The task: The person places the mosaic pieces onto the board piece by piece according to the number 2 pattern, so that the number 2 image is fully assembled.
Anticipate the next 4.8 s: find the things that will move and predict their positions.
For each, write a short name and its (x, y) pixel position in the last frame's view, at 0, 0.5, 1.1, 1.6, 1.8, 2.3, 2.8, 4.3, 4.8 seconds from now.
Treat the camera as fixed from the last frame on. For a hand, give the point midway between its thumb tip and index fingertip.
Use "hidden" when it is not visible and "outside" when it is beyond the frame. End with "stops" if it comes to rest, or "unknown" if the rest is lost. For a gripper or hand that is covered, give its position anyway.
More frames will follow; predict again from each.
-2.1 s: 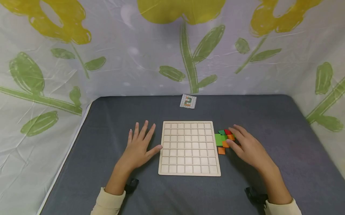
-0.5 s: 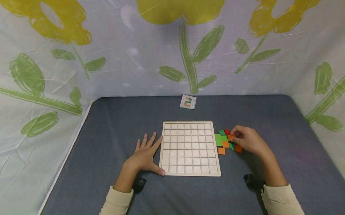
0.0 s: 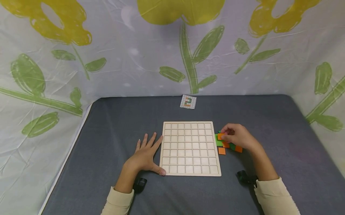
orange square tile: (220, 137) (210, 136) (200, 136) (194, 134) (192, 134) (185, 132) (183, 132) stops
right hand: (218, 136) (207, 135) (197, 135) (192, 134) (189, 133) (183, 131) (181, 131) (186, 144) (220, 150)

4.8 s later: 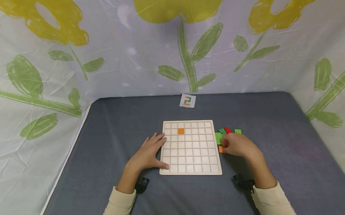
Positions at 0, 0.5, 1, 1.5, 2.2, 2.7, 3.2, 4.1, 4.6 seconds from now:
light green square tile: (224, 136) (224, 136) (224, 136) (224, 136) (225, 137) (225, 136) (222, 136) (210, 134) (205, 133)
right hand: (220, 149) (220, 150) (221, 149) (224, 138) (223, 136) (223, 135) (220, 134) (208, 132) (202, 132)

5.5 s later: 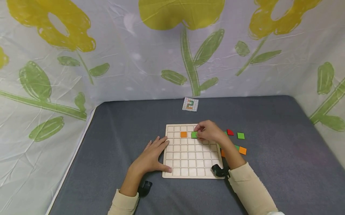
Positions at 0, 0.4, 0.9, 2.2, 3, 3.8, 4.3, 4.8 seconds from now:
dark green quarter-circle tile: (225, 133) (225, 133) (225, 133) (224, 128) (222, 132) (219, 131) (215, 131) (206, 133)
right hand: (193, 133) (191, 133) (189, 133) (218, 128) (219, 130) (217, 130) (214, 130) (204, 132)

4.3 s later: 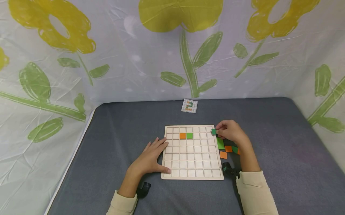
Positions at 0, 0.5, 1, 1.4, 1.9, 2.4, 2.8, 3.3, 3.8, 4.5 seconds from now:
dark green quarter-circle tile: (213, 132) (205, 134) (201, 134) (198, 135) stops
right hand: (213, 131) (203, 134) (200, 133) (197, 134) (195, 134) (195, 138) (223, 137) (218, 141) (217, 140) (219, 136)

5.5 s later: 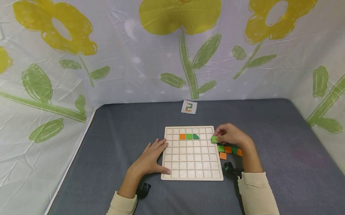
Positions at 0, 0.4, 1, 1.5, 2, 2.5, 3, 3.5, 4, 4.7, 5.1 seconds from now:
light green square tile: (215, 140) (210, 141) (206, 142) (202, 142) (198, 143) stops
dark green quarter-circle tile: (234, 150) (234, 150) (234, 150) (234, 150) (234, 150) (234, 150) (234, 150) (235, 151) (235, 151) (226, 144) (221, 140)
right hand: (212, 138) (207, 139) (204, 140) (199, 141) (196, 141) (195, 141) (195, 140) (200, 139) (228, 147) (224, 140) (219, 140)

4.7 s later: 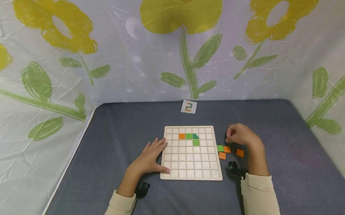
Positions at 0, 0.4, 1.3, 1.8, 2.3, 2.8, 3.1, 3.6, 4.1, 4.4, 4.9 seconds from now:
dark green quarter-circle tile: (226, 144) (221, 140) (217, 143) (208, 144) (202, 147) (198, 149) stops
orange square tile: (240, 153) (240, 153) (240, 153) (240, 153) (240, 153) (240, 153) (240, 153) (240, 153) (240, 153) (240, 153) (222, 142)
right hand: (224, 140) (218, 140) (214, 141) (207, 142) (202, 145) (197, 147) (196, 147) (196, 150) (223, 148) (237, 152) (221, 154)

